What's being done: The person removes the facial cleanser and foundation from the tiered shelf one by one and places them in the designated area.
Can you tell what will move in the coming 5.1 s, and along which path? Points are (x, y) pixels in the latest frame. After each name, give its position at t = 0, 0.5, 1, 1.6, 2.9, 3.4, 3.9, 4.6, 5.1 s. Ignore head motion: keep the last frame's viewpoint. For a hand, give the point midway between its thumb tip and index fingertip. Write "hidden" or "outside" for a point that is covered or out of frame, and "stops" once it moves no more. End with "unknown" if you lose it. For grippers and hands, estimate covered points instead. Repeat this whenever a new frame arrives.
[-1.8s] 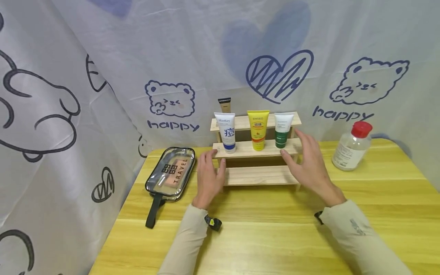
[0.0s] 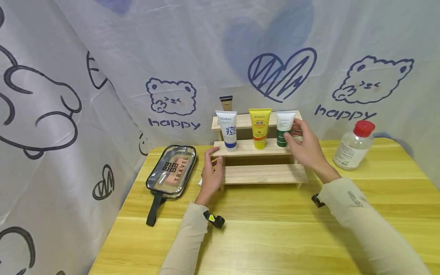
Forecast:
green and white cleanser tube: (284, 128) (284, 129) (289, 131) (307, 137) (319, 170) (319, 178) (317, 184) (319, 186) (317, 189)
right hand: (283, 126) (280, 130) (283, 131) (299, 136) (312, 169) (314, 174) (313, 180) (316, 181) (319, 172)

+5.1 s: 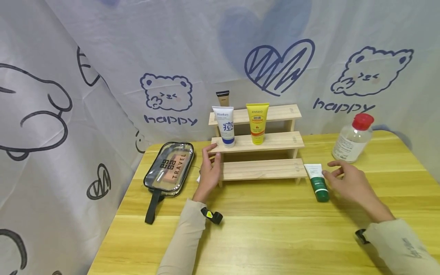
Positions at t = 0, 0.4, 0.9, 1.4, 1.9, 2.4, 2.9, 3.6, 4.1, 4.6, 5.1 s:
yellow cleanser tube: (258, 124) (258, 124) (258, 124) (258, 124) (258, 124) (258, 123) (258, 122) (263, 127) (279, 136) (294, 146) (316, 154)
right hand: (318, 167) (309, 157) (286, 143) (275, 132) (263, 123) (255, 121) (255, 120) (259, 122) (274, 130) (290, 138) (309, 145)

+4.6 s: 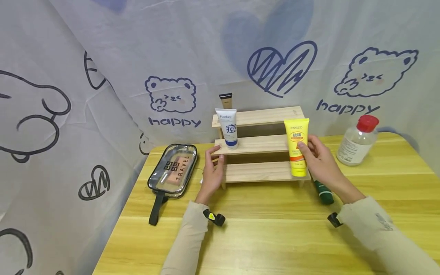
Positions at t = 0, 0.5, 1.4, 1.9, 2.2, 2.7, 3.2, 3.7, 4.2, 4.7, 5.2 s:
yellow cleanser tube: (298, 147) (319, 153) (339, 171) (343, 178) (344, 182) (345, 183) (344, 187) (342, 186) (335, 180) stops
right hand: (293, 140) (313, 147) (333, 160) (338, 169) (339, 173) (340, 173) (342, 176) (341, 174) (342, 161) (321, 148) (299, 139)

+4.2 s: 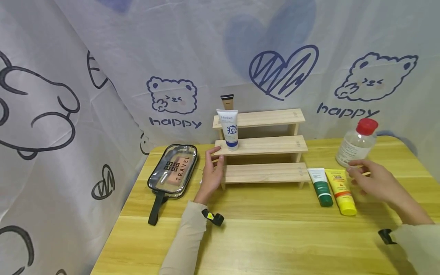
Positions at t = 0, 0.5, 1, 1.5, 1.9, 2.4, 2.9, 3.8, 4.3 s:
right hand: (341, 164) (321, 151) (299, 142) (277, 137) (265, 132) (255, 132) (239, 133) (228, 132) (227, 132)

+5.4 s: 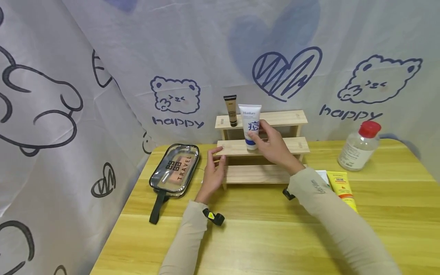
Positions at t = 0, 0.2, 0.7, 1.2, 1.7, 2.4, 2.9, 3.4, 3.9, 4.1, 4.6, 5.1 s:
white and blue cleanser tube: (251, 127) (255, 126) (266, 124) (279, 123) (289, 126) (300, 138) (320, 144) (337, 151) (349, 162) (351, 167) (360, 175) (365, 187)
right hand: (246, 129) (251, 127) (261, 126) (272, 126) (281, 128) (293, 139) (310, 146) (325, 152) (337, 162) (340, 165) (350, 173) (359, 182)

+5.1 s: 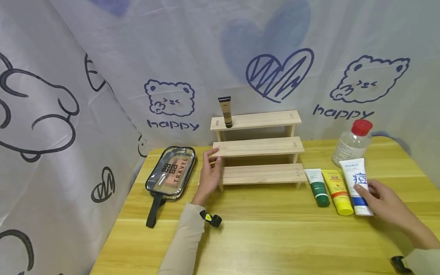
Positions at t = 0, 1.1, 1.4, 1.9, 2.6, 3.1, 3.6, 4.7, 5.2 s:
white and blue cleanser tube: (357, 186) (359, 198) (360, 198) (358, 193) stops
right hand: (352, 180) (356, 186) (357, 183) (355, 180) (349, 170) (320, 158) (299, 141) (249, 123) (235, 114)

